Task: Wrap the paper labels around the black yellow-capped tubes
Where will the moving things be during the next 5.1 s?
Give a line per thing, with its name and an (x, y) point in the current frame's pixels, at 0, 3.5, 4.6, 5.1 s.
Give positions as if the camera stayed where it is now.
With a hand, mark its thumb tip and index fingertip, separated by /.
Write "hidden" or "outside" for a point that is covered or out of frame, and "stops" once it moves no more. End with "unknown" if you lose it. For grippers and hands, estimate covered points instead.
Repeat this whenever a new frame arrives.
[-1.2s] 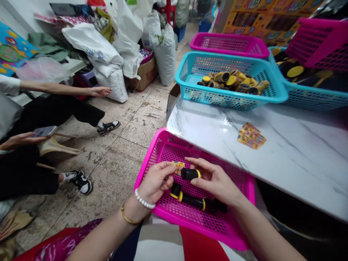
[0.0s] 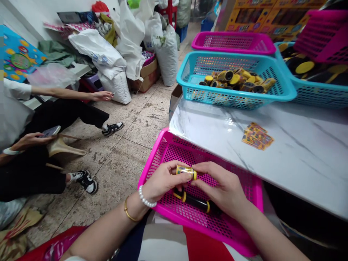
yellow printed paper label: hidden (210, 166) (187, 170) (186, 171)
left hand: (193, 175)/(190, 170) (204, 174)/(195, 174) (179, 168)/(181, 166) (181, 171)/(176, 170)
right hand: (196, 180)/(193, 171) (216, 161)/(213, 172) (192, 171)/(193, 176) (191, 171)/(193, 177)

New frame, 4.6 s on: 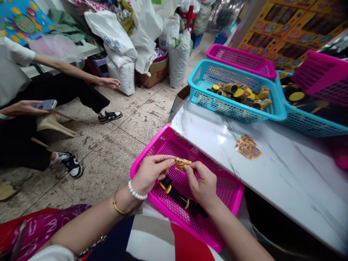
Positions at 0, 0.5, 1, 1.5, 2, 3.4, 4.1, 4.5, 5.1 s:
yellow printed paper label: (182, 165) (181, 165) (180, 165) (174, 166) (170, 158) (179, 167) (180, 167) (181, 178) (183, 176)
black yellow-capped tube: (177, 196) (177, 196) (177, 196) (177, 196) (186, 174) (187, 169) (182, 167) (183, 178) (183, 177)
left hand: (176, 160)/(177, 160) (177, 163)/(172, 163) (177, 164)/(175, 163) (174, 161)/(173, 166) (172, 157)/(172, 157) (184, 169)/(181, 163) (185, 173)/(188, 164) (187, 172)/(184, 174) (188, 167)/(182, 175)
right hand: (186, 166)/(186, 171) (185, 166)/(185, 172) (185, 167)/(184, 172) (178, 184)/(179, 183) (185, 180)/(182, 167) (186, 177)/(194, 168) (185, 172)/(189, 159) (189, 178)/(188, 175) (187, 181)/(189, 177)

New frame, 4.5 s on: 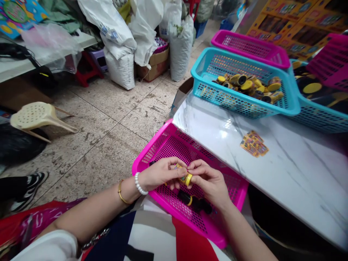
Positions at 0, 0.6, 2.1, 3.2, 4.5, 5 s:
yellow printed paper label: (184, 176) (186, 175) (186, 166) hidden hidden hidden
black yellow-capped tube: (185, 178) (186, 176) (185, 167) hidden hidden hidden
yellow printed paper label: hidden hidden hidden (181, 164) (173, 159) (178, 160)
black yellow-capped tube: (168, 180) (168, 180) (168, 180) (168, 180) (176, 178) (192, 160)
left hand: (190, 171)/(187, 173) (191, 165)/(184, 174) (191, 164)/(189, 164) (180, 156)/(178, 163) (173, 156)/(174, 157) (176, 158)/(176, 158)
right hand: (192, 177)/(190, 174) (190, 180)/(192, 176) (188, 168)/(189, 162) (190, 160)/(189, 166) (176, 180)/(172, 175) (191, 163)/(194, 154)

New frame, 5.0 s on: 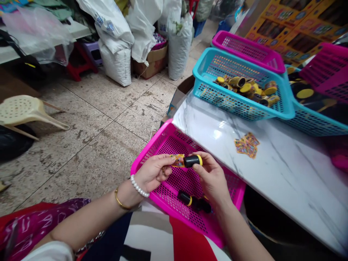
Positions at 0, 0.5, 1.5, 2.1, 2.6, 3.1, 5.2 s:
yellow printed paper label: (178, 161) (180, 161) (179, 168) (184, 170) (269, 87) hidden hidden
black yellow-capped tube: (192, 161) (191, 163) (181, 169) (185, 171) (273, 88) hidden hidden
left hand: (176, 159)/(176, 160) (176, 157)/(177, 160) (183, 165)/(185, 161) (186, 162)/(182, 167) (184, 168)/(183, 167) (172, 156)/(171, 155) unknown
right hand: (191, 164)/(194, 155) (187, 166)/(195, 159) (181, 174)/(185, 164) (189, 170)/(187, 164) (268, 103)/(296, 77) (185, 202)/(183, 197) unknown

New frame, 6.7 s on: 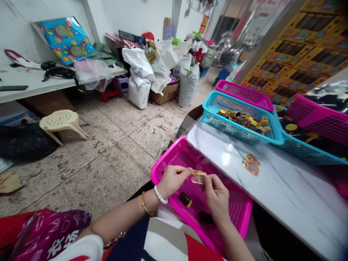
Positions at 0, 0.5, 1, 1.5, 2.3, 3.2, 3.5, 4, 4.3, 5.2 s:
yellow printed paper label: (198, 177) (199, 177) (199, 176) (196, 175) (188, 167) (193, 173) (190, 175) (190, 176) (192, 176) (195, 185)
black yellow-capped tube: (185, 199) (185, 199) (185, 199) (185, 199) (192, 190) (201, 176) (197, 177) (194, 177) (195, 176) (196, 185)
left hand: (193, 168)/(192, 178) (193, 169)/(191, 174) (193, 169)/(191, 171) (197, 175)/(196, 177) (188, 165)/(186, 167) (191, 169)/(191, 172) (194, 174)/(192, 169) (197, 178)/(197, 173) (198, 178)/(196, 173) (199, 173)/(195, 184)
right hand: (205, 175)/(203, 185) (205, 178)/(203, 186) (203, 178)/(202, 184) (199, 180)/(197, 183) (193, 193)/(192, 190) (199, 179)/(198, 173) (198, 181)/(198, 173) (196, 183)/(197, 174) (199, 180)/(197, 173) (198, 188)/(198, 183)

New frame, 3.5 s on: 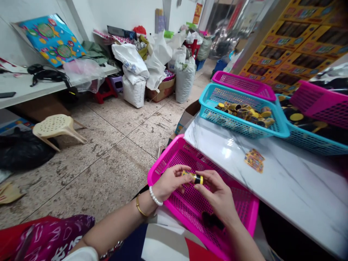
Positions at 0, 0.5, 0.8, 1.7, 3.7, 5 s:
yellow printed paper label: (189, 177) (189, 179) (191, 178) (194, 188) hidden hidden
black yellow-capped tube: (196, 179) (193, 180) (194, 179) (195, 190) hidden hidden
yellow printed paper label: hidden hidden hidden hidden (194, 175) (182, 163)
left hand: (193, 176)/(190, 170) (196, 181)/(196, 174) (198, 180)/(196, 174) (198, 175)/(195, 186) unknown
right hand: (197, 184)/(198, 174) (196, 185)/(196, 176) (198, 182)/(196, 175) (198, 191)/(198, 186) (195, 173)/(199, 174) (179, 185)/(175, 179)

